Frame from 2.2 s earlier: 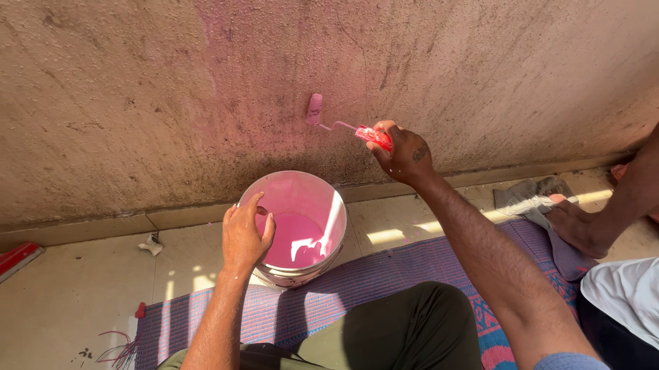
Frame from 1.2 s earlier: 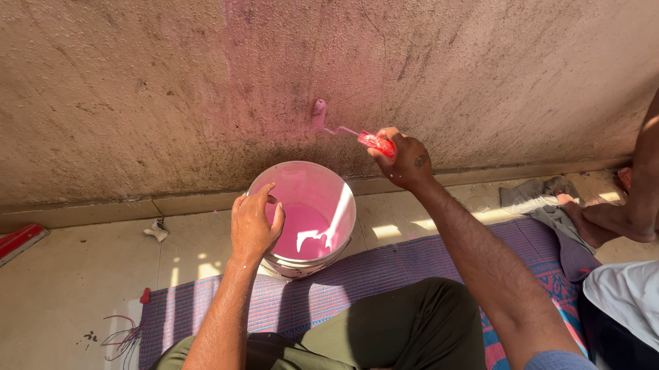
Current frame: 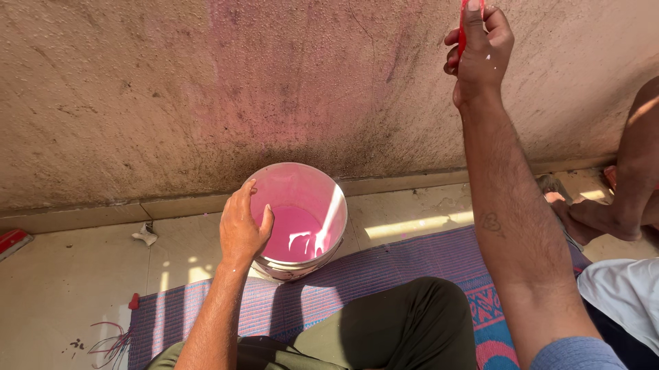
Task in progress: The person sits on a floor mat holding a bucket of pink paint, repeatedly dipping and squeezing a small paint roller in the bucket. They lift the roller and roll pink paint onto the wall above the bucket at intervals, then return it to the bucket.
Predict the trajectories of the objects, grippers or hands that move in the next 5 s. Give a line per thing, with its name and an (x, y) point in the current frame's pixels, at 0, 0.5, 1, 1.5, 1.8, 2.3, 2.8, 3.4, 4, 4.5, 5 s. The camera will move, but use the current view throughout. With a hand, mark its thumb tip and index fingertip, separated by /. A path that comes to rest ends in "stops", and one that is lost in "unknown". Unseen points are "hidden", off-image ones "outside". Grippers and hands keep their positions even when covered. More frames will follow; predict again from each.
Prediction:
small paint roller with red handle: (470, 12) (401, 136) (394, 149) (433, 59) (401, 139) (386, 188) (341, 187) (361, 182) (349, 183) (372, 177) (355, 178)
right hand: (471, 6)/(463, 24) (401, 155)/(393, 162) (396, 167)/(388, 175) (433, 78)/(418, 91) (401, 157)/(394, 165) (385, 204)/(391, 212) (351, 208)/(362, 208) (376, 200)/(382, 193) (365, 202)/(370, 191) (385, 194)/(394, 183) (367, 198)/(377, 191)

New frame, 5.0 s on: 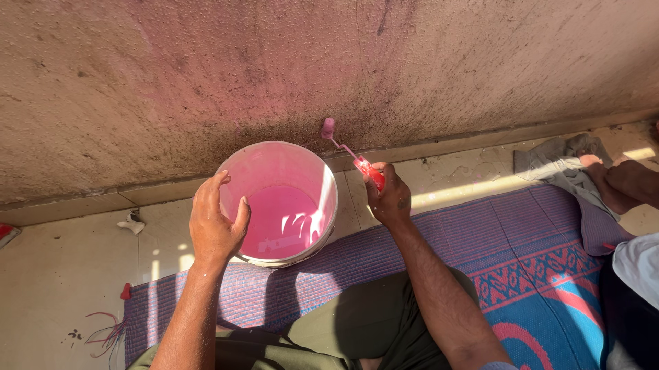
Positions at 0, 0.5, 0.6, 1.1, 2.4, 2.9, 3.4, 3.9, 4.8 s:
small paint roller with red handle: (352, 154) (367, 149) (375, 147) (312, 159) (273, 193) (276, 195) stops
white bucket of pink paint: (276, 203) (277, 204) (277, 204) (269, 208) (260, 195) stops
left hand: (244, 200)/(225, 173) (246, 200)/(227, 175) (247, 200)/(226, 173) (240, 193)/(215, 165) (254, 198)/(236, 169) (255, 194)/(236, 166) (256, 192)/(237, 166) (255, 192)/(236, 164) (260, 195)/(241, 166)
right hand: (366, 176)/(378, 167) (378, 170)/(391, 162) (384, 170)/(396, 163) (327, 186)/(342, 172) (290, 208)/(294, 189) stops

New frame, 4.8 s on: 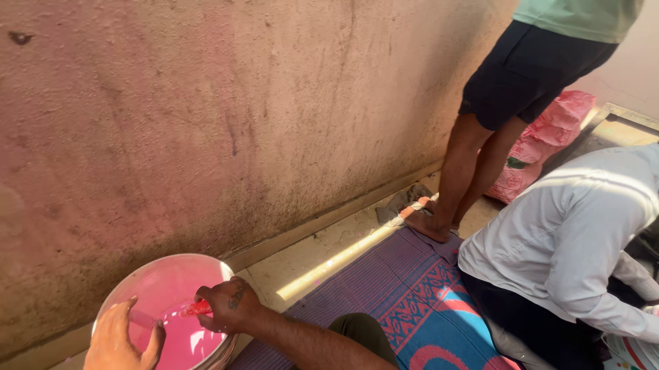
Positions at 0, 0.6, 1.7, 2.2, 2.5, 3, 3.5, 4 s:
small paint roller with red handle: (183, 312) (181, 316) (196, 312) (198, 317) stops
white bucket of pink paint: (165, 317) (168, 327) (181, 323) stops
right hand: (197, 319)/(197, 297) (203, 320)/(203, 301) (211, 316)/(211, 297) (214, 322)/(211, 302) stops

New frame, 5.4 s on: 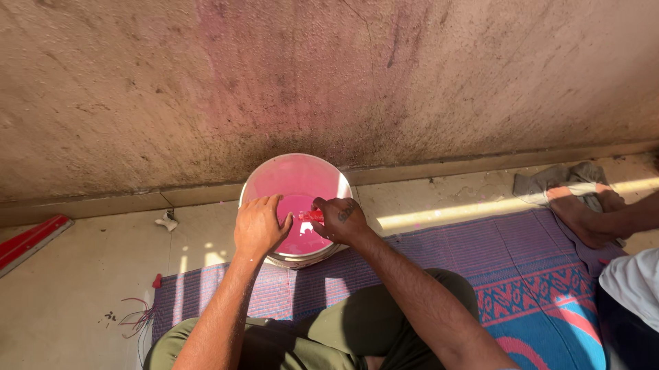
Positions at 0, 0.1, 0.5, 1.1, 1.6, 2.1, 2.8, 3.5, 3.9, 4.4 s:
small paint roller with red handle: (306, 216) (308, 218) (315, 239) (307, 247) (304, 246) (312, 252) (305, 215) (324, 209) (314, 220) (299, 236)
white bucket of pink paint: (297, 210) (299, 211) (304, 228) (307, 230) (304, 228) (313, 234) stops
left hand: (290, 213)/(279, 196) (292, 219)/(280, 200) (291, 236)/(285, 216) (269, 227)/(247, 208) (267, 225)/(245, 203) (266, 205)/(264, 194) (263, 208)/(264, 197) stops
right hand: (313, 225)/(316, 208) (316, 228)/(320, 211) (321, 247)/(328, 235) (318, 258)/(323, 244) (316, 256)/(318, 240) (321, 259)/(325, 245) (309, 230)/(308, 219) (325, 234)/(325, 229) (321, 253)/(322, 250) (300, 243)/(298, 237)

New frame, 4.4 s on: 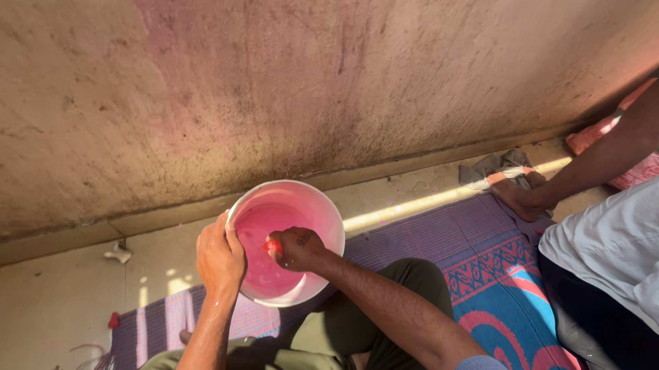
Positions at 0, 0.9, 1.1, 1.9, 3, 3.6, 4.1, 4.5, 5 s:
small paint roller with red handle: (272, 247) (290, 247) (294, 247) (290, 245) (287, 236) (269, 252) (272, 247) (274, 243) (277, 238)
white bucket of pink paint: (285, 243) (292, 241) (292, 243) (283, 245) (291, 238) (294, 237) (299, 238) stops
left hand: (230, 224)/(229, 212) (235, 223)/(234, 211) (236, 225)/(234, 212) (226, 226)/(223, 216) (233, 224)/(232, 212) (237, 222)/(234, 210) (241, 223)/(238, 210) stops
right hand: (273, 254)/(271, 248) (300, 234)/(300, 227) (299, 251)/(301, 242) (297, 254)/(301, 246) (291, 242)/(295, 235) (278, 257)/(281, 253) (303, 229)/(304, 228) (314, 258)/(311, 256) (277, 240)/(280, 234)

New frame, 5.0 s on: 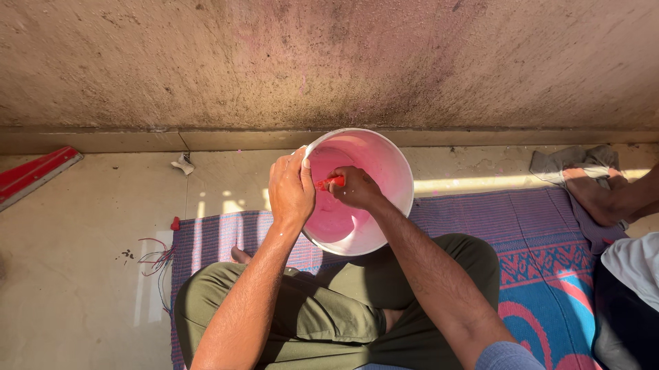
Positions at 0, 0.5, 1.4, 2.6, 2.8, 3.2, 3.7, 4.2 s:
small paint roller with red handle: (327, 184) (335, 181) (356, 202) (323, 194) (331, 203) (359, 190) hidden hidden
right hand: (328, 186)/(330, 181) (338, 189)/(344, 183) (363, 200)/(365, 192) (329, 202)/(332, 192) (341, 208)/(344, 202) (363, 193)/(367, 182) (361, 188)/(361, 184) (354, 213)/(355, 212)

